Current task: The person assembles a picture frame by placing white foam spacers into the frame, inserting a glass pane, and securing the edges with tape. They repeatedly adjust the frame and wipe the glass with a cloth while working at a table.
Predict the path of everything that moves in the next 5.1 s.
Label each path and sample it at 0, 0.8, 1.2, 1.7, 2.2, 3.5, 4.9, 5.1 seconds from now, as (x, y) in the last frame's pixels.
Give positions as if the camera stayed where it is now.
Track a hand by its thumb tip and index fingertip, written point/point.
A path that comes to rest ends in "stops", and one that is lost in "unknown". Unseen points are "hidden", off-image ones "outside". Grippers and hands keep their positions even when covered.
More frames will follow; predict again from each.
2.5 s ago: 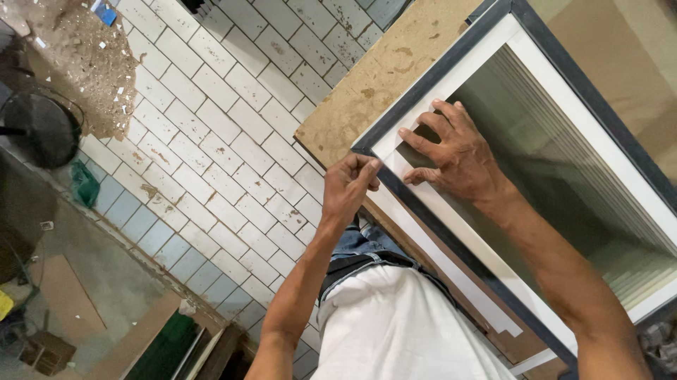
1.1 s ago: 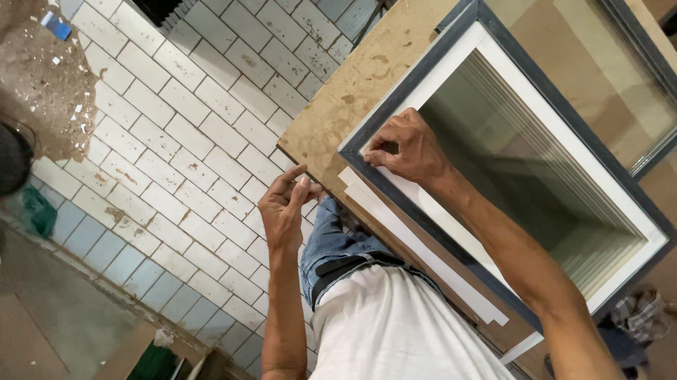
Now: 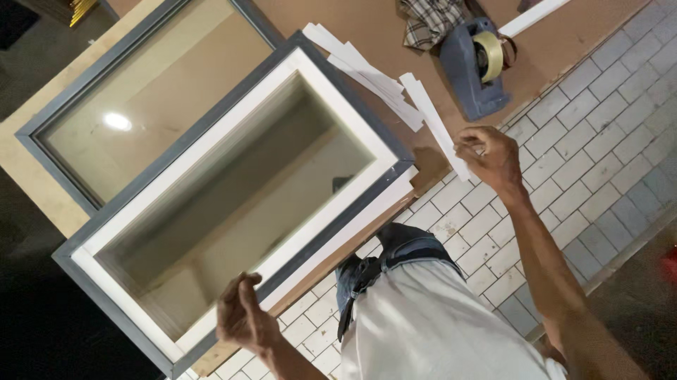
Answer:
grey picture frame with glass pane: (148, 100) (148, 100) (148, 100) (161, 92) (136, 124) (245, 197) (233, 202) (238, 193)
left hand: (246, 287)/(243, 282) (111, 247)/(98, 246) (92, 194)/(61, 191) (89, 180)/(80, 185) (43, 265)/(31, 271) (64, 230)/(80, 217) (46, 254)/(36, 249) (267, 296)/(269, 286)
right hand: (450, 149)/(456, 134) (306, 25)/(305, 12) (278, 42)/(282, 24) (269, 30)/(273, 12) (321, 18)/outside (421, 134)/(415, 118) (415, 139)/(406, 135) (425, 151)/(421, 146)

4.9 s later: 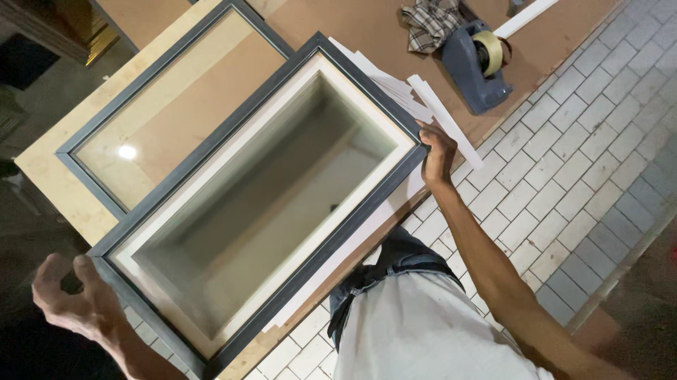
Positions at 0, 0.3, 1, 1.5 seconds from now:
left hand: (75, 264)/(64, 260) (302, 289)/(302, 279) (361, 249)/(353, 235) (338, 277)/(338, 275)
right hand: (428, 136)/(419, 134) (437, 148)/(433, 145) (425, 175)/(423, 162) (410, 34)/(404, 13)

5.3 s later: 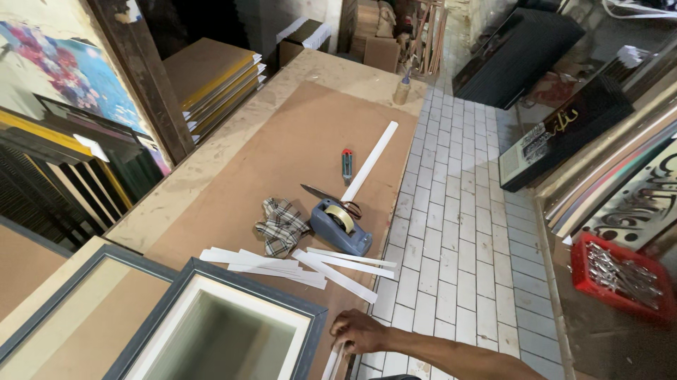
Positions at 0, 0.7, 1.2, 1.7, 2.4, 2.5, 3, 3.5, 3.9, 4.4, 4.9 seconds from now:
long white foam strip: (331, 365) outside outside outside outside outside outside stops
right hand: (344, 357)/(337, 350) (337, 299)/(331, 293) (242, 283)/(238, 275) (212, 272)/(214, 255) (215, 266)/(216, 248) (234, 256)/(234, 240) (364, 259)/(364, 253) (354, 334)/(343, 319) (350, 356)/(343, 345) (353, 352)/(349, 349) (352, 358)/(336, 344)

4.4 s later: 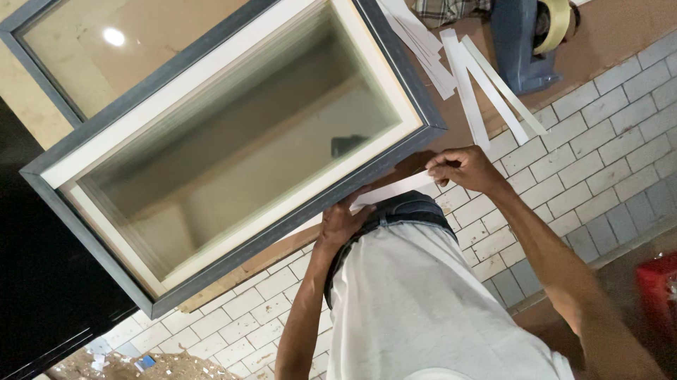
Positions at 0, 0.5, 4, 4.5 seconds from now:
long white foam strip: (354, 203) (355, 196) (298, 199) (298, 199)
short white foam strip: (504, 85) (504, 85) (514, 68) (519, 43)
left hand: (374, 208)/(367, 187) (367, 206)/(361, 184) (358, 101)/(357, 74) (385, 132)/(383, 111)
right hand: (432, 173)/(429, 167) (427, 177)/(423, 154) (505, 117)/(508, 116) (521, 110)/(514, 110)

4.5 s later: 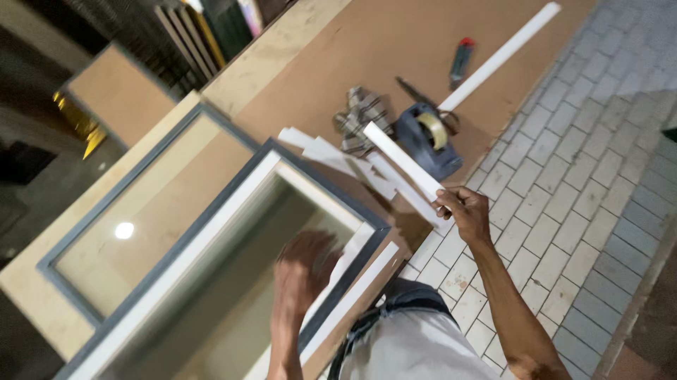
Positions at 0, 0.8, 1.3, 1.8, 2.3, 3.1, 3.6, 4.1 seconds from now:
short white foam strip: (405, 164) (306, 203) (319, 194) (306, 193) (313, 197) (325, 202) stops
left hand: (338, 253)/(331, 238) (293, 182)/(262, 164) (283, 180)/(265, 170) (280, 181)/(266, 164) (296, 171)/(268, 153) (306, 177)/(272, 157) (304, 179)/(272, 161) (299, 181)/(272, 166)
right hand: (441, 195)/(437, 196) (351, 226)/(342, 214) (366, 216)/(361, 203) (347, 219)/(341, 203) (363, 230)/(359, 217) (423, 207)/(421, 189) (455, 152)/(452, 154) (463, 164)/(462, 164)

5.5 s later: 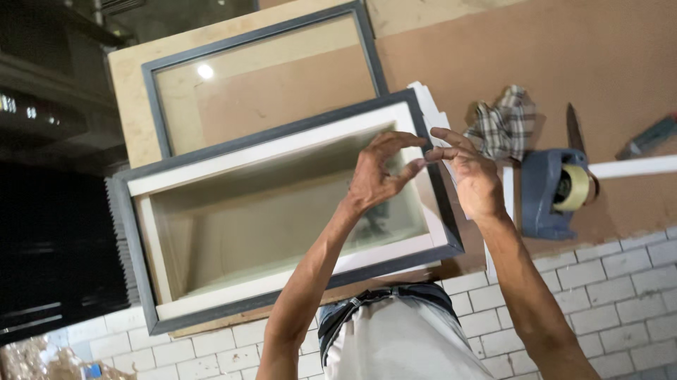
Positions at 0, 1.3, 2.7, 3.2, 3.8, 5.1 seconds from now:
left hand: (420, 163)/(421, 143) (393, 113)/(389, 110) (384, 127)/(388, 111) (378, 136)/(393, 114) (385, 127)/(394, 100) (399, 104)/(389, 96)
right hand: (465, 167)/(439, 157) (414, 159)/(407, 135) (412, 155)/(405, 135) (408, 157)/(405, 145) (409, 153)/(404, 136) (408, 155)/(405, 136)

